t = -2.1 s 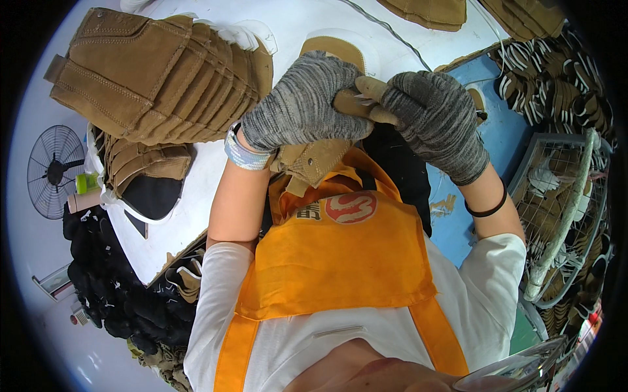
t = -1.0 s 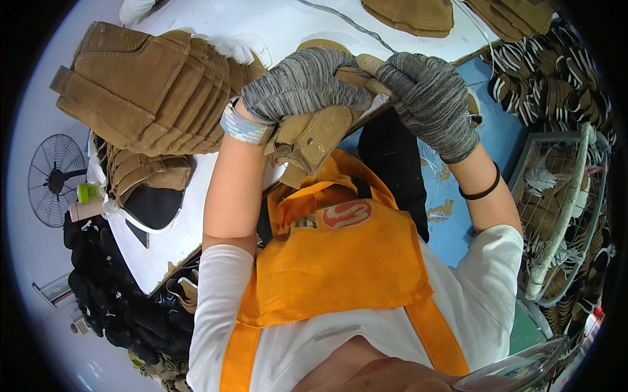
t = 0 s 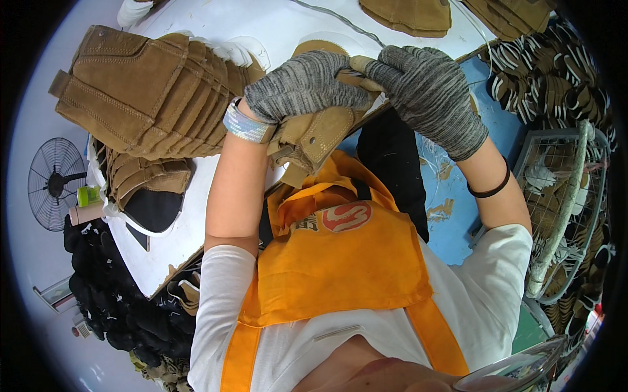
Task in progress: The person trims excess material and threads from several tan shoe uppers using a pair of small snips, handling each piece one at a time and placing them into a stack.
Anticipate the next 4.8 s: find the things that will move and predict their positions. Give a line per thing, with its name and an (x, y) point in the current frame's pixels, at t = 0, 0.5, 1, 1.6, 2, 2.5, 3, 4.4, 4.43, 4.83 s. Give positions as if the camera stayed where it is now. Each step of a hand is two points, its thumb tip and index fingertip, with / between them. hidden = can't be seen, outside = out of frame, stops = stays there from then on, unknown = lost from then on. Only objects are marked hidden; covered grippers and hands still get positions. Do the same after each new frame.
tan shoe upper: (324, 122) (323, 121) (323, 121) (324, 122) (325, 122) (325, 121) (326, 121) (316, 94) (316, 94) (305, 97)
small pink thread snips: hidden hidden hidden hidden hidden (359, 76) hidden (407, 109) (407, 107) (390, 109)
left hand: (361, 102)/(357, 75) (365, 102)/(360, 80) (362, 99)/(357, 77) (361, 102)/(355, 82) (363, 103)/(356, 80) (363, 105)/(359, 84) (361, 102)/(357, 83) (321, 138)/(280, 94) (317, 142)/(271, 99) (343, 162)/(269, 101)
right hand: (391, 85)/(370, 63) (387, 76)/(365, 60) (388, 78)/(364, 60) (380, 79)/(364, 62) (394, 82)/(372, 63) (387, 78)/(363, 58) (384, 85)/(361, 65) (386, 109)/(385, 98) (388, 108)/(386, 98) (364, 118)/(370, 96)

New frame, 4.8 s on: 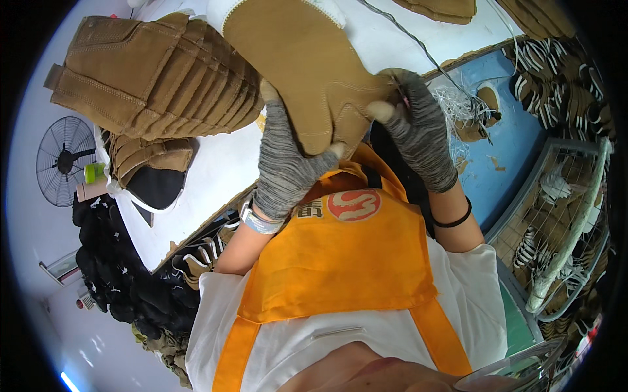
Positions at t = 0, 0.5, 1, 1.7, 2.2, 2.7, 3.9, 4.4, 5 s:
tan shoe upper: (309, 76) (304, 72) (334, 66) (341, 47) (329, 52) (298, 47) (336, 57) (312, 63) (314, 47)
small pink thread snips: (403, 95) (384, 60) (360, 96) (337, 137) (426, 61) hidden (412, 27) (393, 15) (411, 101)
left hand: (347, 149)/(269, 80) (269, 117)/(270, 75) (315, 118)/(303, 76) (321, 113)/(307, 69) (310, 104)/(288, 63) (266, 98)/(266, 64) (259, 92)/(300, 77) (276, 90)/(303, 73) (268, 80)/(303, 61)
right hand: (373, 102)/(382, 80) (349, 66)/(346, 54) (361, 81)/(333, 54) (340, 107)/(333, 92) (396, 47)/(400, 37) (369, 34)/(367, 17) (397, 25)/(369, 31) (354, 18)/(347, 16) (374, 117)/(384, 72)

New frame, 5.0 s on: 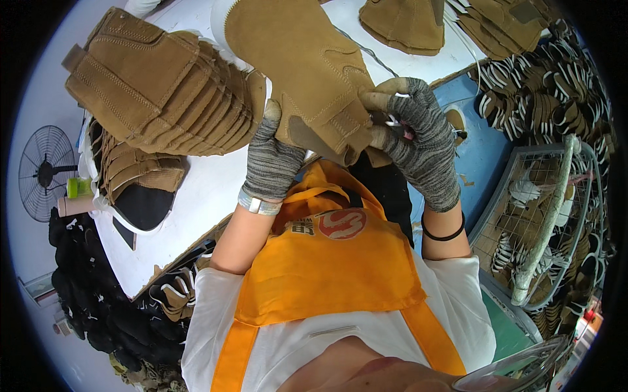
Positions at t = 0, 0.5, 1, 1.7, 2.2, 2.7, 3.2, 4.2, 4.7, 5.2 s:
tan shoe upper: (312, 78) (306, 80) (291, 82) (347, 98) outside (134, 5) (161, 18) (119, 78) hidden hidden
small pink thread snips: (394, 123) hidden hidden (317, 71) stops
stack of tan shoe uppers: (165, 86) (165, 86) (165, 86) (165, 86) (165, 86) (165, 86) (167, 87) (69, 173) (141, 96) (156, 63)
left hand: (268, 105)/(296, 90) (270, 106)/(283, 88) (256, 122)/(269, 98) (288, 156)/(288, 99) (54, 76)/(60, 54) (106, 69)/(113, 62) (114, 73)/(118, 81) (92, 58)/(79, 48) (100, 21)/(87, 25) outside
right hand: (363, 138)/(373, 102) (425, 86)/(421, 79) (366, 75)/(338, 72) (362, 66)/(352, 56) outside outside (234, 28)/(226, 24) (83, 20)/(90, 15) (268, 78)/(271, 70) (247, 113)/(236, 69)

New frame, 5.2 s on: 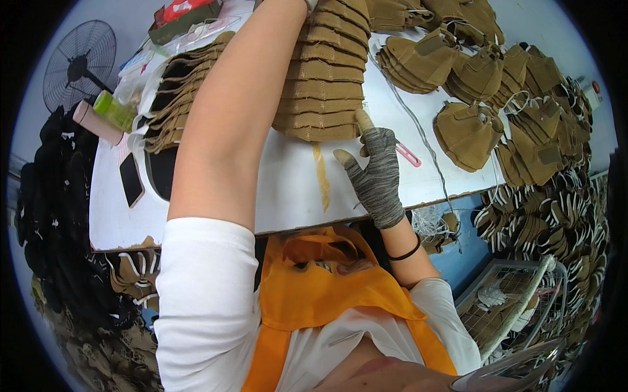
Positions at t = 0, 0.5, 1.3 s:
stack of tan shoe uppers: (324, 71) (352, 63) (345, 56)
right hand: (341, 157)/(358, 119) (343, 151)/(356, 123) (332, 107)/(366, 70)

